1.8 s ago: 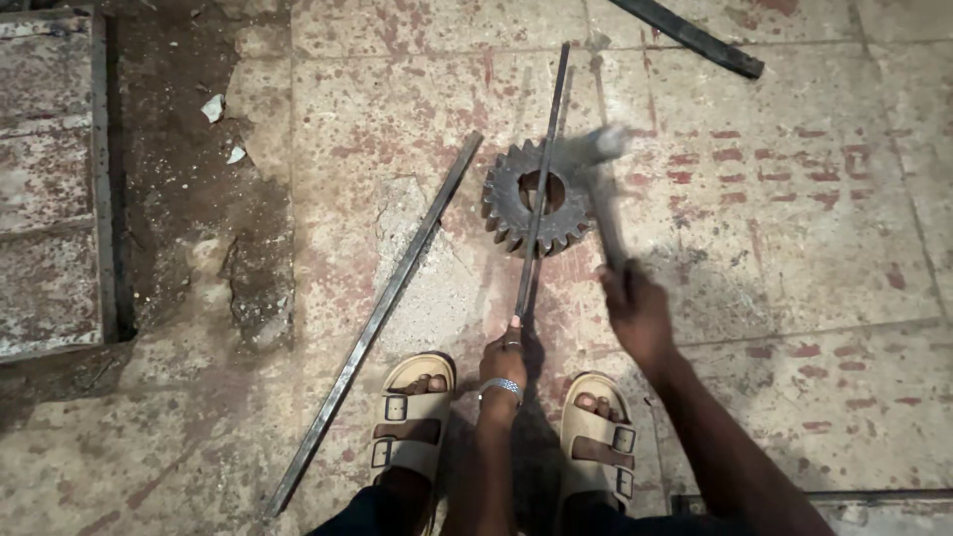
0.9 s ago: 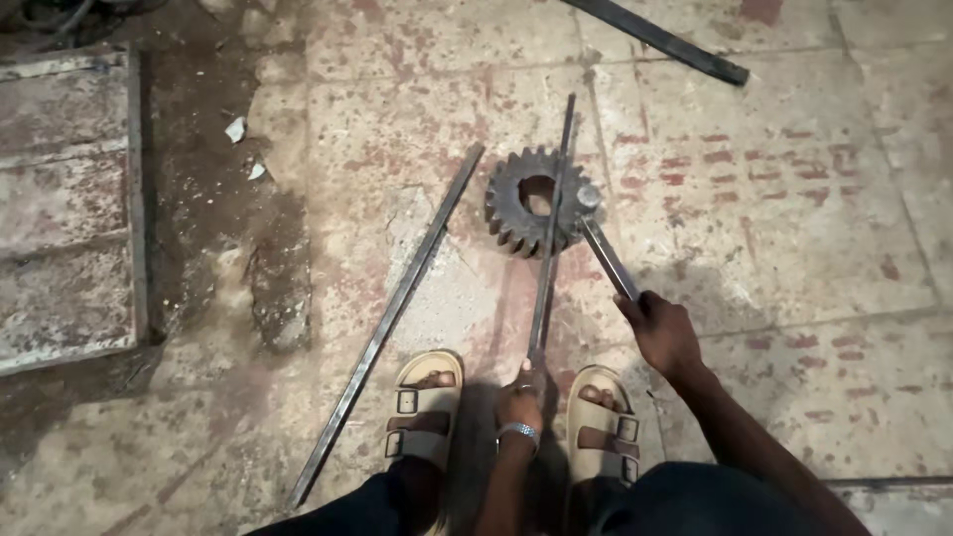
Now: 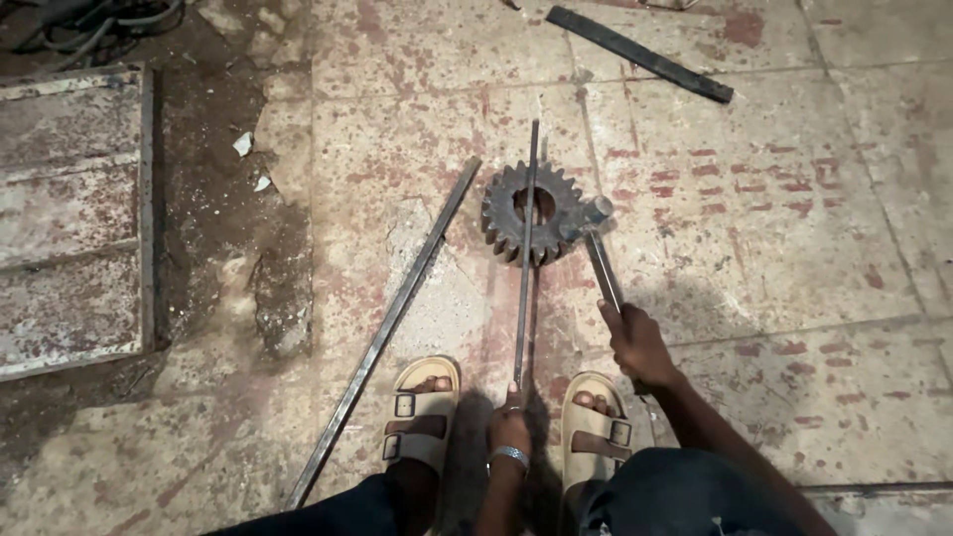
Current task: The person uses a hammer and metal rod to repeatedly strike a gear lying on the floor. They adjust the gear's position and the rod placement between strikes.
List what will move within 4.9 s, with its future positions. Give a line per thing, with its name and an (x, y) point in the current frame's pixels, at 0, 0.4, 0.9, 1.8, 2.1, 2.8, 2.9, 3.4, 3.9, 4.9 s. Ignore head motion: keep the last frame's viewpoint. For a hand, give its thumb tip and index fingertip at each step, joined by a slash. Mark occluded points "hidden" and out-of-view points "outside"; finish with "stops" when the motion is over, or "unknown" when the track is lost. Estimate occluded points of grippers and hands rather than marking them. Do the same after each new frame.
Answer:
hammer with blue head and metal handle: (603, 272) (585, 275) (585, 297) (582, 275) (586, 272) (561, 244) (561, 256) (588, 211) (585, 248) (592, 213)
thin dark metal rod: (526, 256) (529, 227) (562, 137) (526, 199) (525, 216) (519, 239) (515, 245) (519, 256) (522, 263) (523, 292)
left hand: (511, 387)/(524, 425) (533, 309)/(549, 310) (580, 162)/(619, 153) (526, 286)/(540, 295) (514, 339)/(526, 364) (510, 369)/(506, 382) (507, 363)/(504, 380) (506, 392)/(501, 408) (503, 395)/(497, 405) (497, 429)/(496, 439)
right hand: (604, 306)/(616, 331) (593, 287)/(586, 326) (592, 288)/(588, 328) (590, 295)/(584, 334) (588, 294)/(584, 333) (562, 280)/(579, 287) (561, 296)/(577, 304) (583, 262)/(597, 279) (594, 287)/(611, 314) (582, 258)/(589, 266)

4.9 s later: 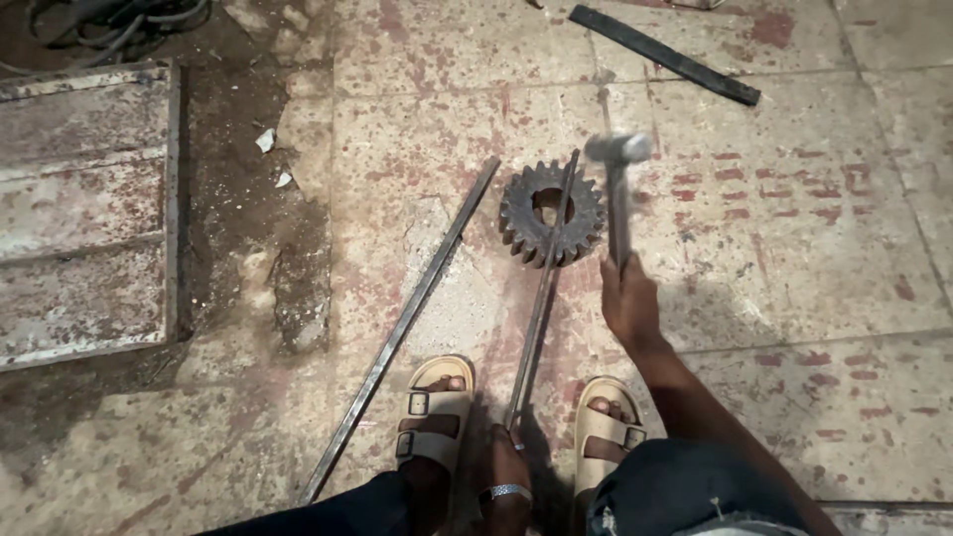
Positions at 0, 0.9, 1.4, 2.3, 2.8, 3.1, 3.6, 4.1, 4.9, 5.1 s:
hammer with blue head and metal handle: (618, 213) (598, 273) (598, 271) (596, 269) (592, 270) (619, 233) (632, 195) (620, 189) (607, 215) (618, 222)
thin dark metal rod: (543, 290) (558, 167) (578, 110) (555, 139) (526, 188) (528, 211) (545, 228) (543, 255) (546, 269) (545, 271)
left hand: (514, 426)/(513, 436) (570, 233)/(586, 233) (596, 136)/(616, 130) (567, 190)/(579, 201) (531, 313)/(526, 311) (530, 357)/(524, 350) (536, 361)/(532, 370) (525, 385)/(519, 391) (518, 402)/(513, 410) (510, 418)/(507, 421)
right hand: (606, 258)/(612, 266) (606, 286)/(599, 326) (606, 285)/(598, 326) (605, 289)/(593, 327) (603, 294)/(598, 331) (623, 276)/(624, 308) (626, 243)/(637, 268) (627, 242)/(650, 259) (602, 249)/(617, 263) (618, 258)/(633, 281)

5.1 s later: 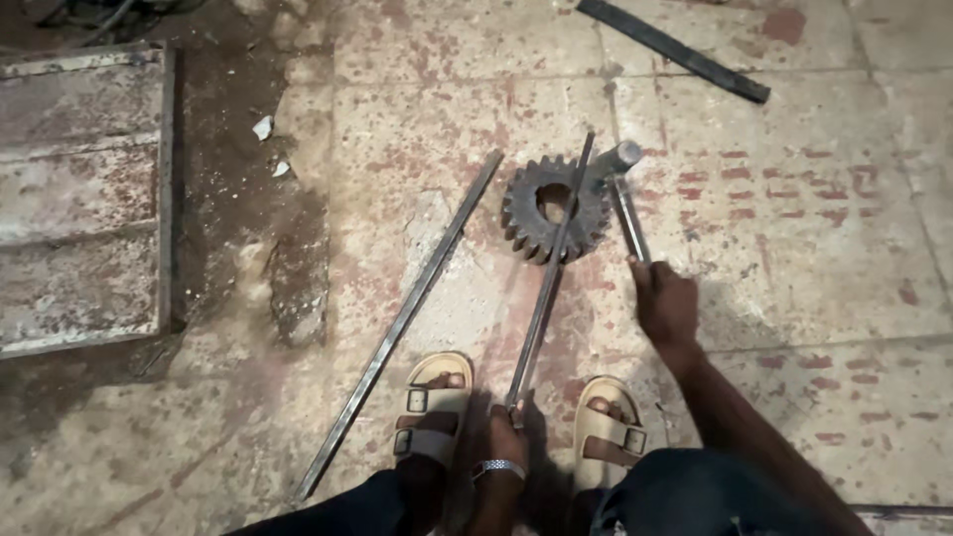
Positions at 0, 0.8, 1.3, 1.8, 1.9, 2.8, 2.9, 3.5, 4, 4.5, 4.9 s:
hammer with blue head and metal handle: (630, 223) (614, 265) (610, 294) (618, 298) (617, 298) (607, 275) (609, 273) (625, 222) (654, 205) (615, 253) (612, 206)
thin dark metal rod: (551, 271) (549, 254) (596, 161) (609, 128) (607, 126) (555, 196) (556, 207) (553, 226) (573, 246) (565, 260) (553, 255)
left hand: (512, 420)/(509, 422) (532, 390)/(528, 396) (607, 211)/(615, 195) (620, 145)/(649, 134) (621, 143)/(650, 132) (545, 305)/(552, 326) (541, 329)/(544, 343) (538, 354)/(543, 366) (539, 379)/(543, 405) (529, 379)/(539, 407) (525, 389)/(529, 419)
right hand: (629, 260)/(643, 285) (624, 283)/(607, 313) (619, 288)/(610, 326) (622, 289)/(609, 329) (621, 290)/(608, 329) (619, 299)/(600, 335) (618, 299)/(602, 335) (613, 263)/(626, 275) (640, 256)/(639, 279) (617, 289)/(631, 316) (598, 250)/(611, 269)

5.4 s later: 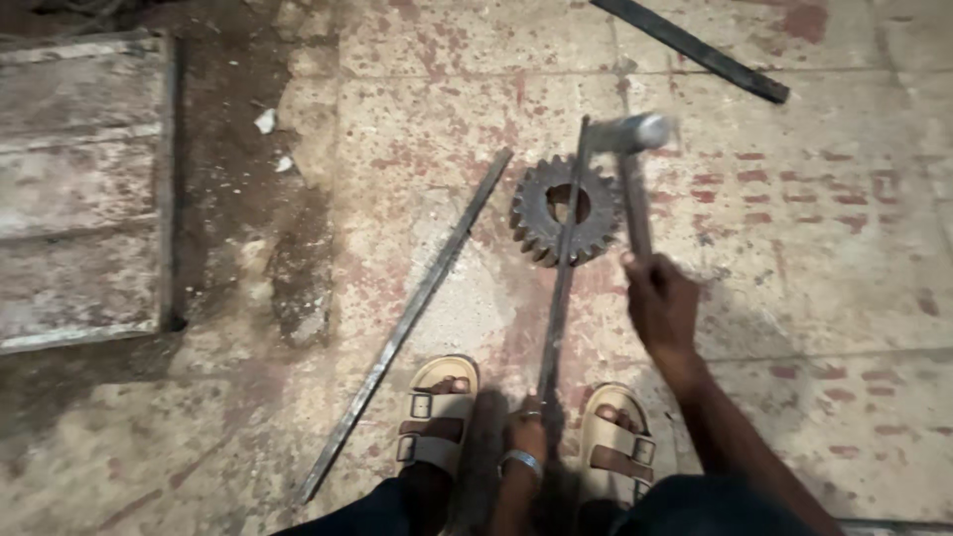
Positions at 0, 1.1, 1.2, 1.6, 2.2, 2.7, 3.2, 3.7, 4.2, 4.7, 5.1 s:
hammer with blue head and metal handle: (636, 205) (599, 257) (596, 261) (621, 260) (620, 252) (621, 269) (623, 257) (618, 240) (620, 244) (616, 242) (611, 240)
thin dark metal rod: (564, 264) (571, 268) (577, 265) (542, 231) (562, 202) (605, 142) (597, 162) (573, 167) (559, 187) (556, 180) (553, 179)
left hand: (535, 394)/(542, 416) (531, 389)/(533, 425) (535, 384)/(538, 420) (528, 352)/(542, 385) (558, 248)/(592, 259) (612, 160)/(677, 158) (599, 179)/(648, 193) (578, 219)/(605, 240) (556, 269)/(574, 286) (548, 273)/(564, 291) (544, 274)/(560, 294)
right hand: (629, 257)/(635, 288) (602, 286)/(610, 304) (599, 296)/(599, 317) (629, 282)/(608, 313) (622, 282)/(607, 314) (630, 278)/(621, 320) (632, 276)/(617, 320) (632, 273)/(615, 317) (630, 272)/(616, 317) (625, 267)/(613, 312) (624, 269)/(610, 312)

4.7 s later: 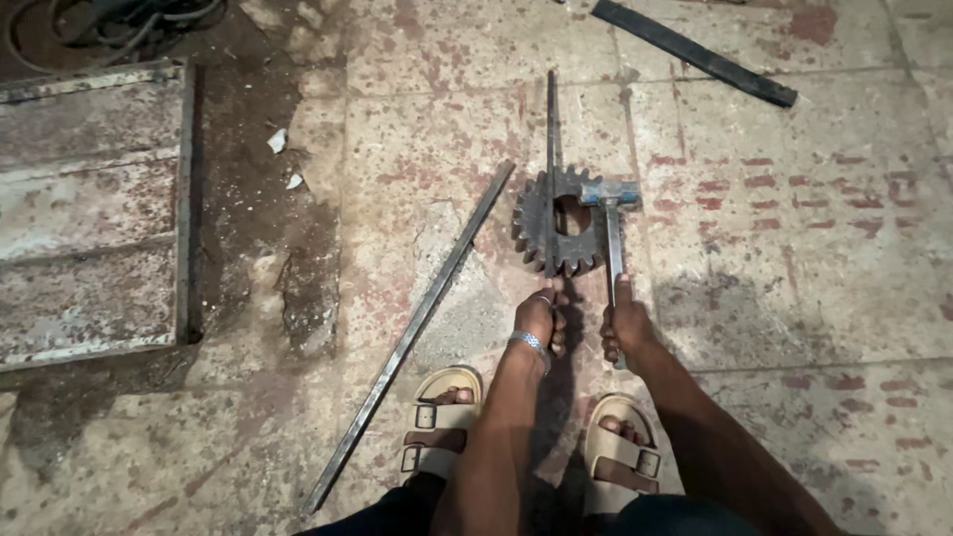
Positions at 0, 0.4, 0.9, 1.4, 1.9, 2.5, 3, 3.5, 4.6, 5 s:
hammer with blue head and metal handle: (615, 250) (611, 249) (614, 247) (615, 248) (614, 250) (638, 256) (605, 269) (665, 233) (626, 285) (624, 290)
thin dark metal rod: (551, 191) (550, 190) (552, 187) (551, 186) (550, 198) (566, 222) (581, 217) (567, 201) (596, 185) (611, 169)
left hand: (547, 284)/(563, 302) (543, 285)/(560, 305) (547, 290)/(555, 301) (544, 298)/(557, 311) (535, 317)/(548, 344) (542, 340)/(536, 371) (547, 335)/(543, 366) (537, 314)/(538, 345) (590, 207)/(623, 219) (620, 181)/(650, 200)
right hand: (626, 276)/(615, 321) (625, 277)/(612, 321) (626, 276)/(612, 319) (626, 277)/(610, 321) (626, 278)/(613, 323) (633, 302)/(631, 338) (606, 314)/(622, 326) (639, 300)/(640, 317) (626, 305)/(624, 348) (627, 306)/(622, 349)

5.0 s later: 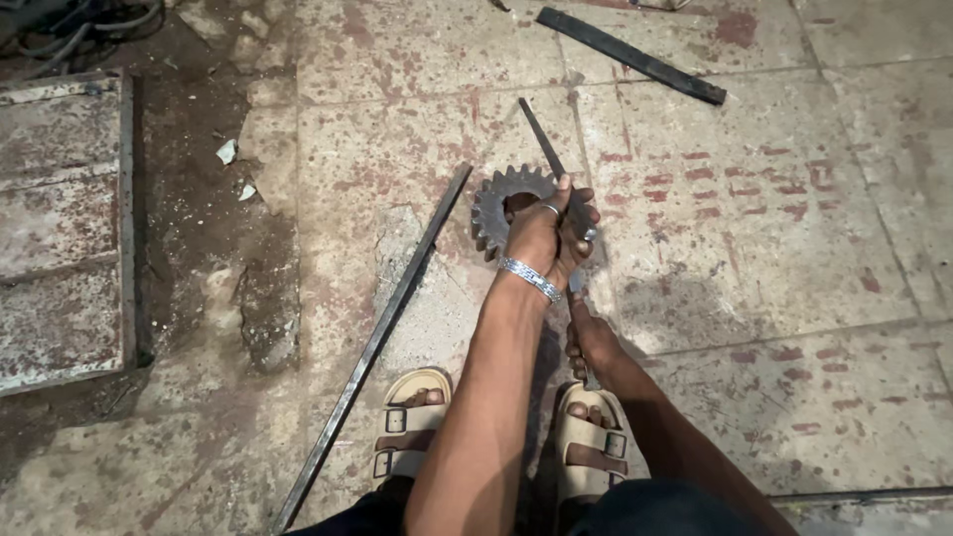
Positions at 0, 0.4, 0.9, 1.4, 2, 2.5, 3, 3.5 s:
hammer with blue head and metal handle: (576, 283) (569, 272) (573, 271) (575, 268) (582, 271) (581, 279) (578, 290) (590, 318)
thin dark metal rod: (555, 167) (481, 151) (273, 254) (316, 305) stops
long square steel tube: (374, 345) (374, 345) (374, 345) (398, 308) (473, 215) (539, 207) (557, 167) (609, 128)
left hand: (563, 177)/(592, 195) (471, 196)/(471, 206) (231, 381)/(227, 375) (331, 465)/(321, 432) (473, 256)/(466, 270) (538, 264)/(541, 271) (564, 175)/(561, 162) (618, 119)/(627, 120)
right hand: (580, 297)/(578, 339) (579, 299)/(578, 342) (586, 300)/(590, 341) (583, 301)/(580, 343) (587, 298)/(585, 340) (590, 306)/(593, 352) stops

